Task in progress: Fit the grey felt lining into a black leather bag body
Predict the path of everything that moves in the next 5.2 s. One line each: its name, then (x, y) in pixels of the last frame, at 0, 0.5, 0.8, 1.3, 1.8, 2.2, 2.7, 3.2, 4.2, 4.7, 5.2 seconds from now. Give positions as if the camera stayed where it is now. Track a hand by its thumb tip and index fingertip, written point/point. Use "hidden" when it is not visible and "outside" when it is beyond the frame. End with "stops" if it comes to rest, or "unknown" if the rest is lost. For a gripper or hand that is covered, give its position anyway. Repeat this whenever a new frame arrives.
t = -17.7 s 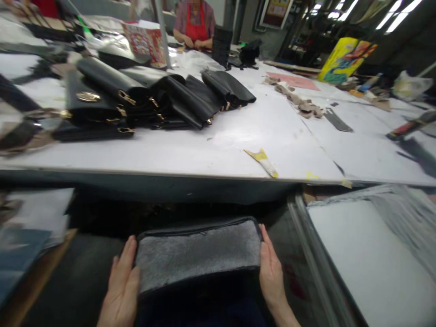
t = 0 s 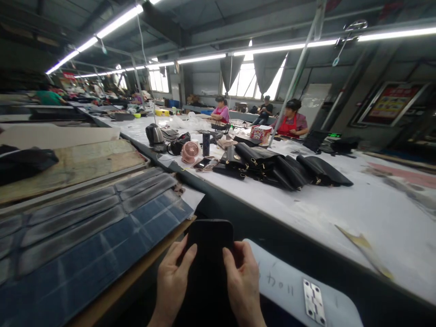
black leather base panel: (208, 275) (218, 268) (228, 268) (225, 270) (223, 282) (227, 276) (226, 276) (218, 274) (217, 282) (218, 280) (216, 284)
left hand: (195, 247)/(193, 233) (209, 244)/(200, 221) (220, 257)/(209, 223) (226, 265)/(213, 223) (227, 265)/(212, 225) (226, 261)/(213, 224) (220, 248)/(211, 225) (217, 234)/(212, 224) (216, 235)/(212, 227) stops
right hand: (227, 247)/(228, 249) (234, 245)/(239, 246) (239, 243)/(248, 228) (235, 237)/(233, 237) (231, 252)/(227, 255) (231, 228)/(234, 232) (245, 247)/(247, 251) (236, 263)/(238, 249) (236, 250)/(239, 263) (237, 247)/(240, 262) (239, 268)/(239, 276)

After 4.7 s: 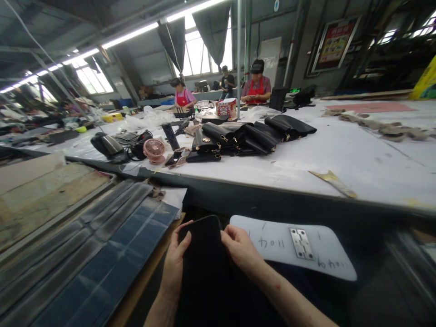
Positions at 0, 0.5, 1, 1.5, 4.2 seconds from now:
black leather base panel: (204, 272) (203, 277) (200, 273) (200, 271) outside
left hand: (191, 230)/(190, 222) (191, 231)/(189, 222) (186, 231)/(184, 222) (187, 231)/(184, 223) outside
right hand: (217, 232)/(225, 243) (223, 250)/(226, 258) (215, 236)/(222, 248) (212, 221)/(220, 234) (263, 320)/(265, 287)

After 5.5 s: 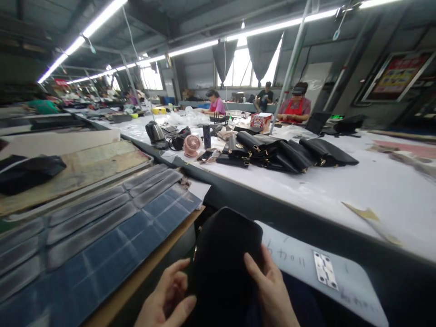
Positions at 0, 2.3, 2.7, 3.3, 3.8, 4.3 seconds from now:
black leather bag body with grey felt base: (201, 263) (226, 216) (234, 217) hidden hidden hidden
black leather base panel: (226, 268) (227, 248) (233, 253) (225, 263) (232, 266) (232, 269)
left hand: (191, 294)/(189, 266) (211, 223)/(209, 231) (214, 222)/(211, 232) (211, 231)/(207, 222) (226, 246)/(213, 220) (227, 273)/(214, 234)

